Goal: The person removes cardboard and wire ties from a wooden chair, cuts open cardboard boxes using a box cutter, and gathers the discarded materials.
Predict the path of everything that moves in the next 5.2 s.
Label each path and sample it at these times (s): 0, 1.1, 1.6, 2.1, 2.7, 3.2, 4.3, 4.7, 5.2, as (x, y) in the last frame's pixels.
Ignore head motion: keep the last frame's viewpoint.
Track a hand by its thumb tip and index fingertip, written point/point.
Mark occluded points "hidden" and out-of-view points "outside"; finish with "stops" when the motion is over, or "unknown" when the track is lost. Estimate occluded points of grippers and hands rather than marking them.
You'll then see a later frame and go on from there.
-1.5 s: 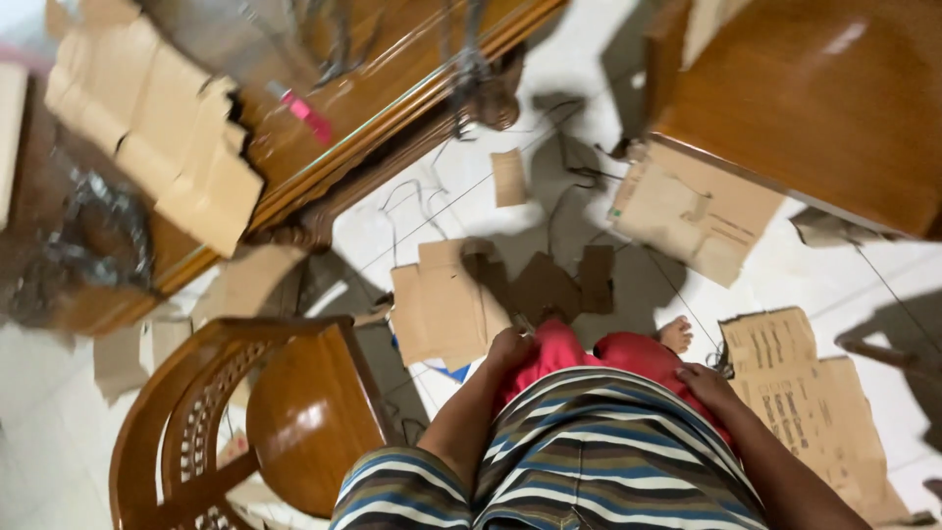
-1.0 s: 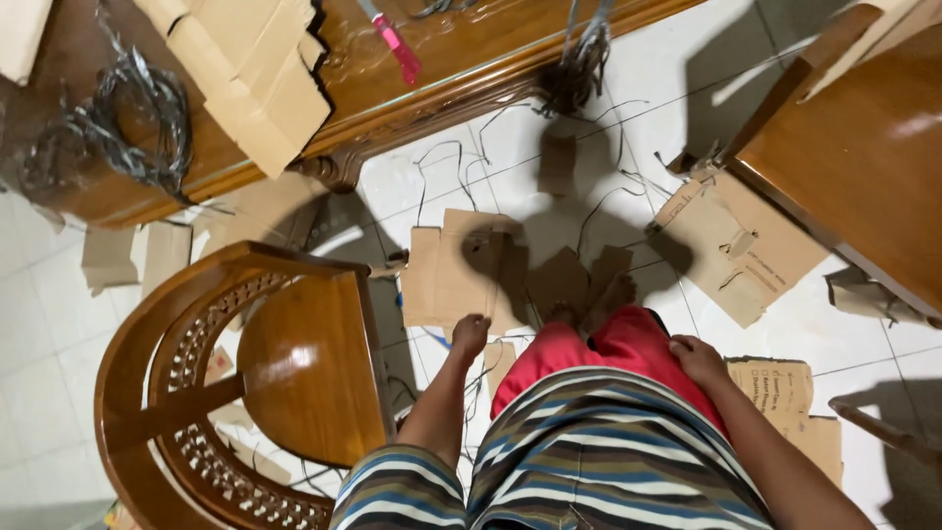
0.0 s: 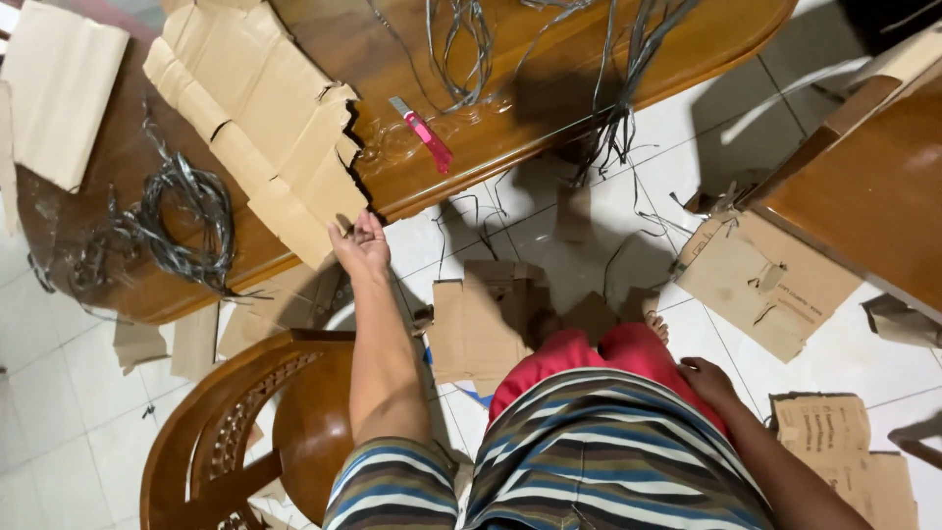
large plain torn cardboard sheet: (262, 125) (282, 114) (282, 114) (282, 114) (282, 114) (282, 114) hidden hidden hidden
left hand: (329, 224)/(352, 228) (438, 249)/(439, 252) (552, 372)/(547, 362) (590, 392)/(578, 388) (655, 396)/(629, 381) (715, 308)/(688, 291) (787, 159)/(797, 128) (807, 156)/(806, 141) (799, 160)/(783, 136)
right hand: (677, 365)/(683, 360) (635, 370)/(640, 367) (654, 390)/(652, 391) (689, 420)/(682, 423) (730, 438)/(722, 442) (726, 416)/(718, 418) (850, 231)/(876, 219) (847, 234)/(866, 223) (846, 233)/(864, 223)

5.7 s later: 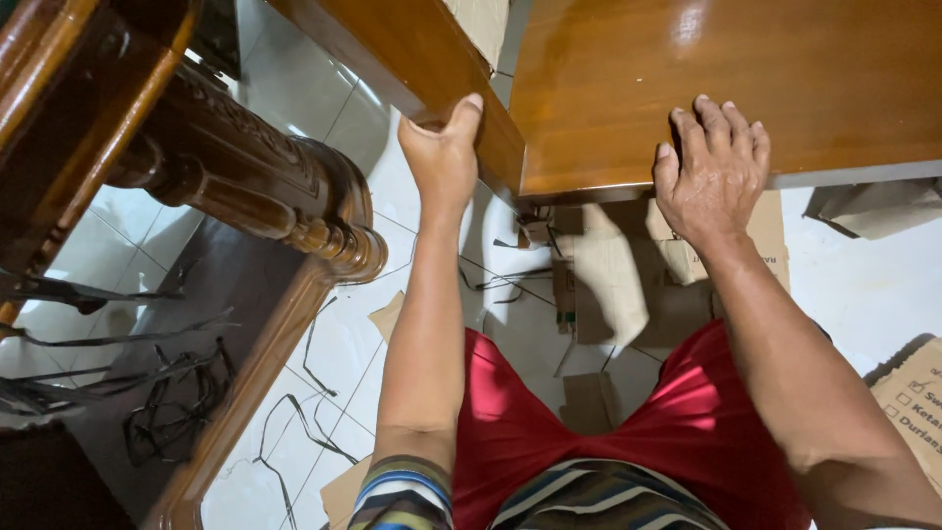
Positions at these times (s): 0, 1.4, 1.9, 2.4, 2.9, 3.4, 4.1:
bunch of black plastic ties: (505, 280) (500, 285) (508, 280) (489, 285) (508, 289) (506, 299) (514, 296)
left hand: (471, 95)/(462, 90) (471, 299)/(474, 273) (472, 281)/(476, 284) (461, 253)/(463, 257) (441, 304)/(422, 281) (488, 336)/(482, 322) (511, 345)/(509, 328)
right hand: (668, 145)/(679, 115) (661, 146)/(670, 118) (656, 145)/(662, 117) (643, 168)/(648, 143) (551, 310)/(555, 311) (544, 304)/(541, 297) (539, 302)/(536, 297)

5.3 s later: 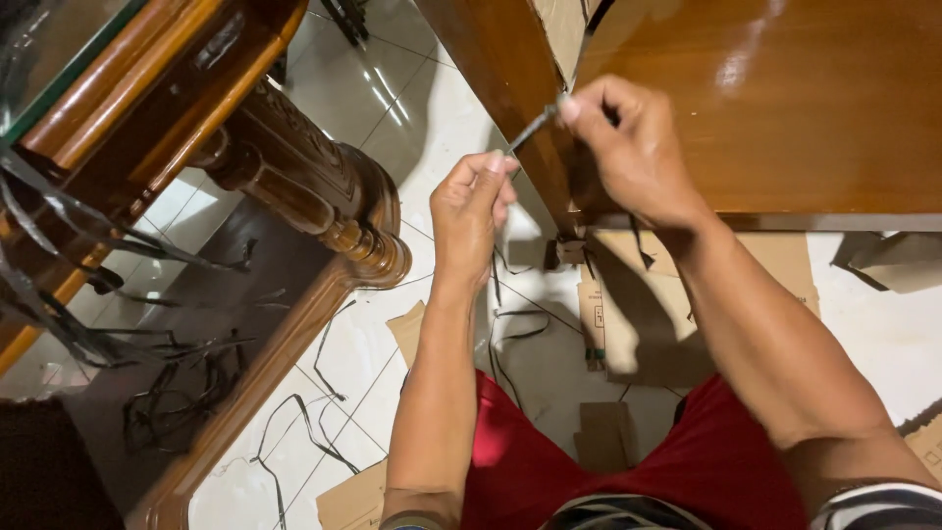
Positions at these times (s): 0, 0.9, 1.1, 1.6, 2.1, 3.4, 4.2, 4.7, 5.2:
bunch of black plastic ties: (530, 132) (559, 147) (556, 163) (552, 204) (589, 193) (590, 232) (640, 40) (627, 45) (601, 23)
left hand: (503, 163)/(519, 166) (540, 218)/(549, 222) (531, 229)/(524, 234) (547, 191)/(546, 188) (495, 213)/(506, 214) (556, 213)/(571, 221) (482, 224)/(502, 229) (478, 234)/(498, 240) (510, 302)/(524, 305)
right hand: (566, 103)/(571, 126) (579, 73)/(582, 77) (573, 102)/(576, 108) (551, 203)/(547, 195) (713, 195)/(697, 190) (605, 236)/(610, 227) (637, 22)/(644, 45) (637, 38)/(629, 54) (598, 18)/(588, 18)

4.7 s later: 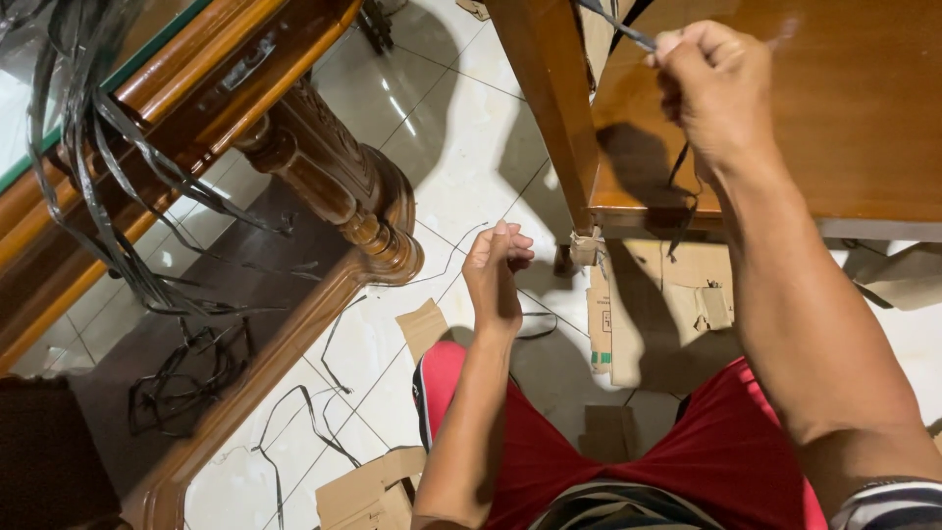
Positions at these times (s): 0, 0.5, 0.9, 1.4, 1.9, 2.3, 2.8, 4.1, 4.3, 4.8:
bunch of black plastic ties: (655, 52) (633, 30) (634, 24) (632, 16) (680, 188) outside outside (620, 42) (615, 71) (583, 115)
left hand: (501, 225)/(519, 234) (523, 300)/(537, 303) (545, 333)/(550, 341) (548, 345)/(556, 351) (514, 213)/(524, 215) (521, 38)/(522, 44) (534, 1)/outside (440, 224)/(447, 224) (453, 236)/(463, 238) (499, 269)/(506, 275)
right hand: (665, 46)/(657, 60) (631, 25)/(621, 25) (636, 15)/(642, 36) outside/(642, 34) outside/(654, 5) outside/(604, 12) outside (715, 112)/(702, 134) (684, 170)/(668, 181) (604, 254)/(583, 271)

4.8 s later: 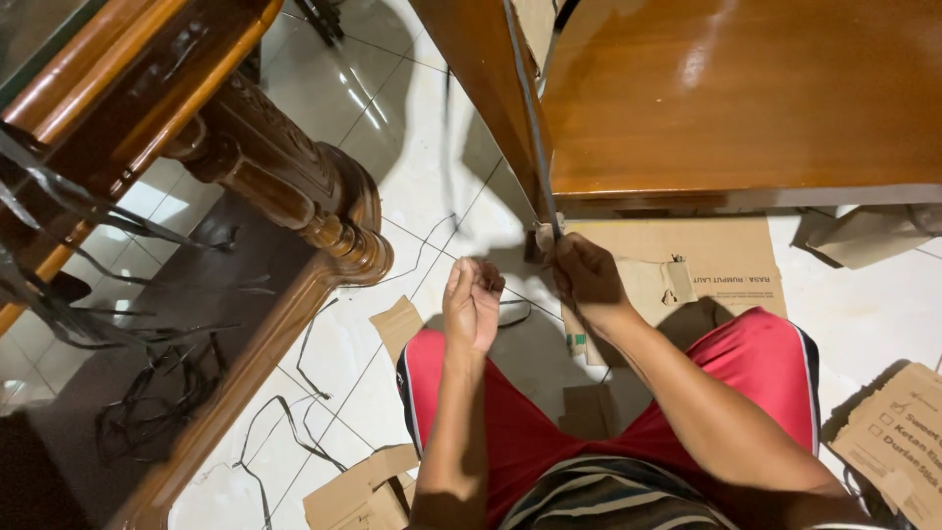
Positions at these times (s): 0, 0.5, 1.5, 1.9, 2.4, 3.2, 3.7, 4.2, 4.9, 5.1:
flattened Sweet Corn cardboard box: (898, 442) (898, 442) (898, 442) (898, 442) (898, 442) (898, 442) (898, 442) outside (938, 485) (882, 440)
bunch of black plastic ties: (530, 103) (548, 145) (532, 117) stops
small torn cardboard scrap: (662, 291) (662, 291) (662, 291) (673, 305) (648, 295) (656, 289) (683, 316) stops
left hand: (463, 264)/(471, 269) (513, 314)/(517, 319) (539, 351)/(538, 356) (560, 366)/(558, 365) (540, 181)/(501, 176) (533, 167)/(491, 170) (537, 170)/(497, 160) (514, 179)/(482, 173) (504, 172)/(464, 178) (542, 170)/(514, 162)
right hand: (563, 241)/(544, 261) (577, 253)/(563, 244) (718, 296)/(718, 287) (658, 323)/(680, 309) (667, 263)/(681, 257) (663, 291)/(653, 275) (908, 480)/(885, 487) (861, 452)/(852, 443) (810, 393)/(800, 394) (823, 443)/(814, 438)

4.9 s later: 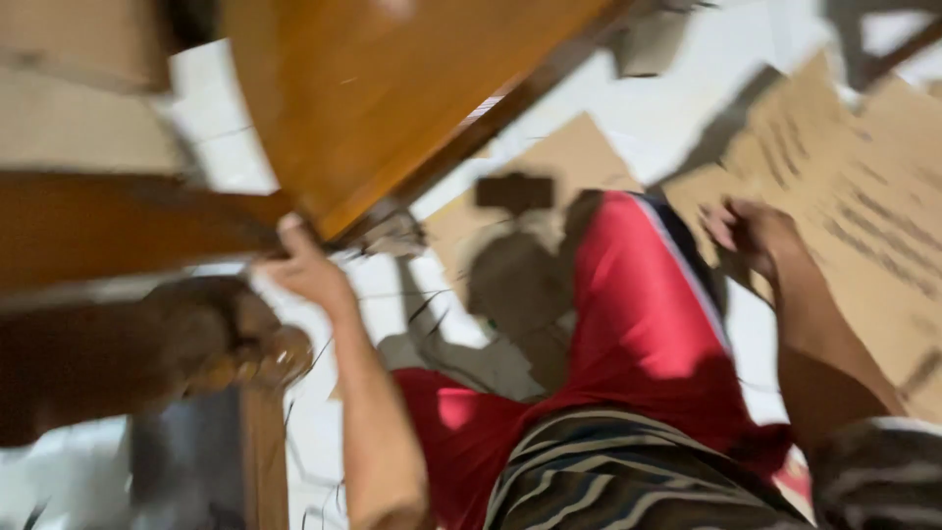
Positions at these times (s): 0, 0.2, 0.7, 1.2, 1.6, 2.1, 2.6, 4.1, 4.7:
pink box cutter: hidden hidden hidden hidden hidden outside hidden (488, 319) (616, 311)
flattened Sweet Corn cardboard box: (854, 236) (783, 228) (757, 184) (681, 175) (532, 247) (477, 325) (477, 325) (477, 325) (619, 252)
left hand: (294, 219)/(269, 246) (307, 206)/(285, 211) (309, 211)/(280, 212) (318, 207)/(279, 219) (326, 198)/(313, 213) (332, 249)/(326, 222) outside (513, 355)/(513, 351) (493, 271)/(476, 264)
right hand: (723, 207)/(718, 210) (753, 249)/(745, 247) (689, 196)/(701, 206) (561, 217)/(566, 212) (496, 296)/(486, 293) (381, 233)/(354, 194) (375, 228)/(345, 208) (470, 347)/(455, 351) (621, 302)/(604, 307)

